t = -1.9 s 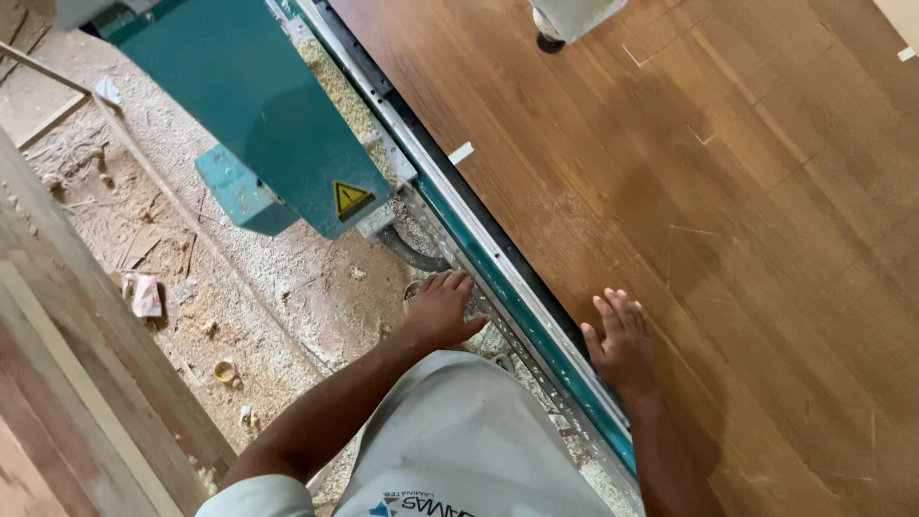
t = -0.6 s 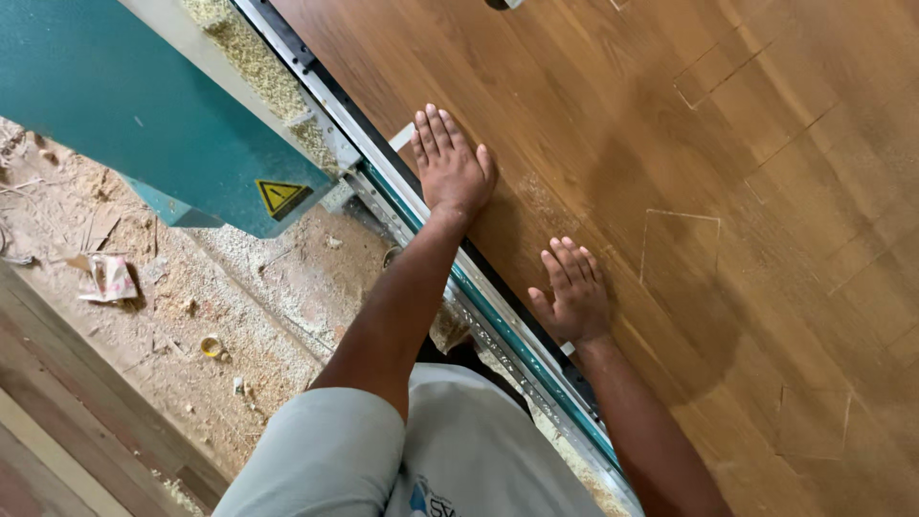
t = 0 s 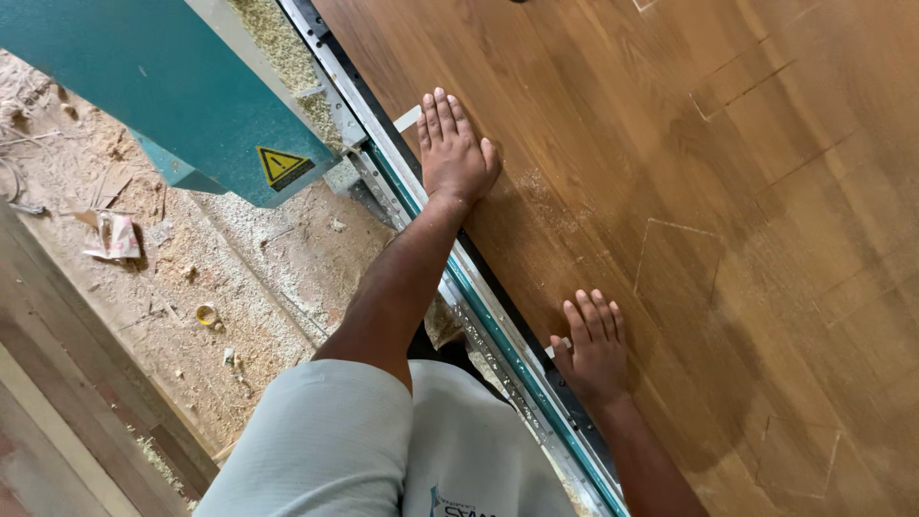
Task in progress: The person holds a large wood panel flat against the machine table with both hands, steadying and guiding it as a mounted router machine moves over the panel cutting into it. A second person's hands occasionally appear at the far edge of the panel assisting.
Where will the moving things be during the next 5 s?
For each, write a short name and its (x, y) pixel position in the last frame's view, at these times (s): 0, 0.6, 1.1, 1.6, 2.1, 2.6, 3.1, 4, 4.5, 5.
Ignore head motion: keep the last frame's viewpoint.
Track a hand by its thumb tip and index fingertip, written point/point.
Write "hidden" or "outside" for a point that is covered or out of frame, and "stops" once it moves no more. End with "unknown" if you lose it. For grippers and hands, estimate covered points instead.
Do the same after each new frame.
left hand: (487, 136)/(444, 85) (482, 141)/(442, 93) (483, 139)/(443, 92) (484, 138)/(445, 92) (490, 137)/(446, 91) (509, 251)/(465, 171) (512, 249)/(472, 161) (523, 244)/(481, 155) (528, 240)/(485, 152) (516, 228)/(469, 136)
right hand: (554, 335)/(567, 303) (547, 339)/(565, 306) (547, 338)/(565, 306) (548, 337)/(566, 305) (549, 339)/(567, 307) (548, 333)/(564, 300) (550, 319)/(568, 285) (561, 314)/(578, 281) (568, 312)/(584, 279) (552, 300)/(571, 265)

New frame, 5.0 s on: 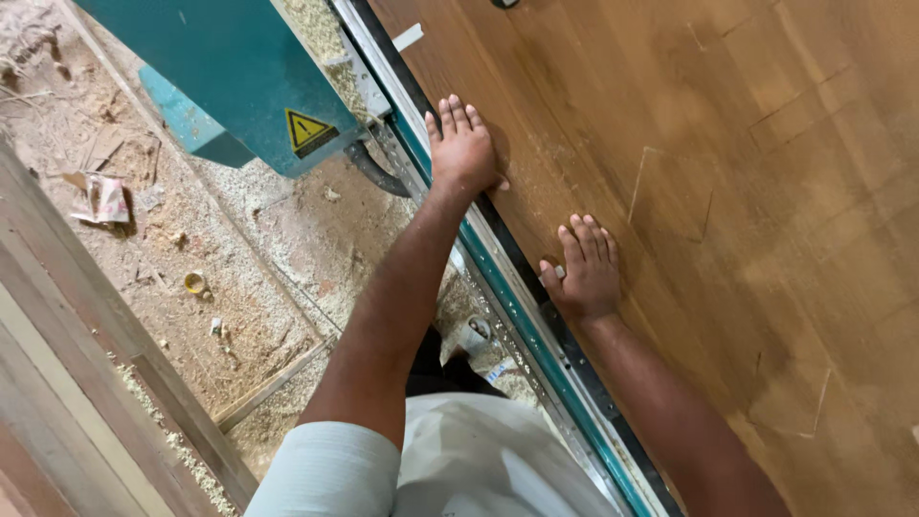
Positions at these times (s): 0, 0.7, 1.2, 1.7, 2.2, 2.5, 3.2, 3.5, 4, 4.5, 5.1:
left hand: (509, 190)/(464, 94) (510, 197)/(467, 101) (519, 197)/(477, 108) (522, 202)/(483, 113) stops
right hand: (544, 262)/(563, 227) (547, 267)/(566, 235) (557, 271)/(574, 239) stops

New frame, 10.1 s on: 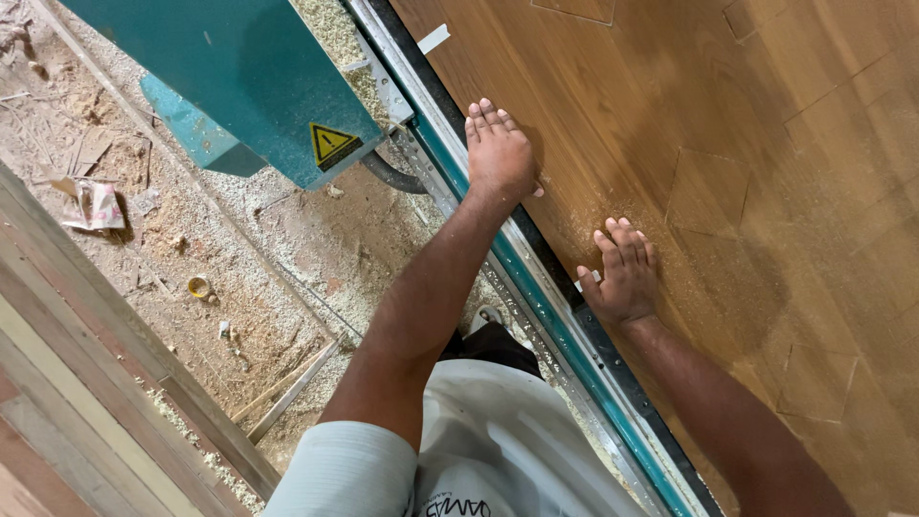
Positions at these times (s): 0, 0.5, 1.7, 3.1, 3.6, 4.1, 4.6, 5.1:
left hand: (537, 194)/(496, 106) (538, 192)/(497, 102) (531, 199)/(491, 116) (545, 213)/(510, 134) (543, 218)/(511, 136) (547, 216)/(513, 135) (549, 215)/(516, 135) (550, 215)/(519, 139)
right hand: (582, 269)/(599, 236) (582, 267)/(598, 233) (508, 127)/(505, 89) (525, 151)/(521, 112) (527, 150)/(525, 115) (530, 150)/(527, 113) (527, 148)/(526, 110) (532, 153)/(529, 116)

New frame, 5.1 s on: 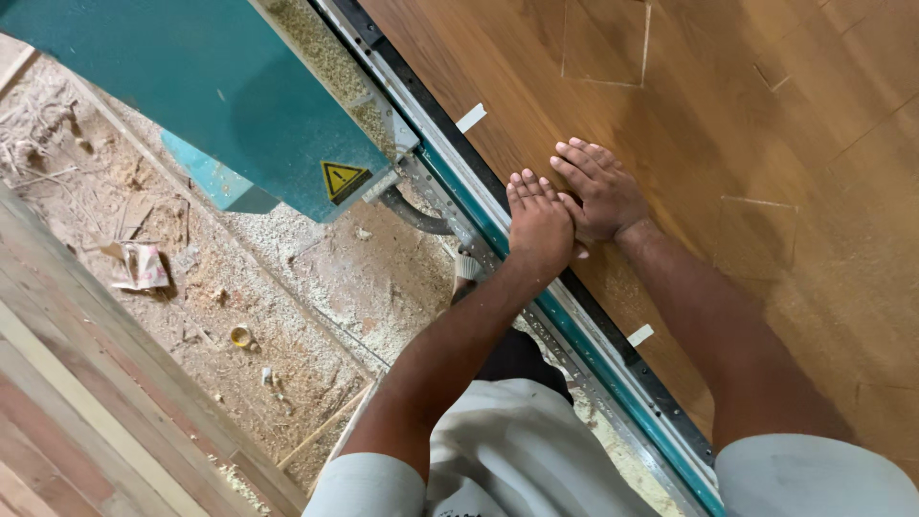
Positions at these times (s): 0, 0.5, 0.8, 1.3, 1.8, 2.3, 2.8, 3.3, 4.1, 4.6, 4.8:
left hand: (582, 253)/(544, 181) (559, 271)/(540, 195) (544, 279)/(536, 205) (542, 276)/(541, 205) (523, 107)/(517, 82) (508, 87)/(494, 18) (489, 95)/(481, 28) (482, 85)/(476, 19) (461, 69)/(455, 4) (463, 75)/(462, 7) (473, 75)/(469, 7)
right hand: (559, 195)/(553, 160) (561, 209)/(556, 174) (558, 215)/(557, 179) (563, 214)/(563, 176) (572, 208)/(580, 170) (606, 244)/(634, 208) (596, 251)/(623, 218) (589, 243)/(618, 212) (577, 228)/(611, 194) (578, 230)/(608, 197) (588, 228)/(616, 194)

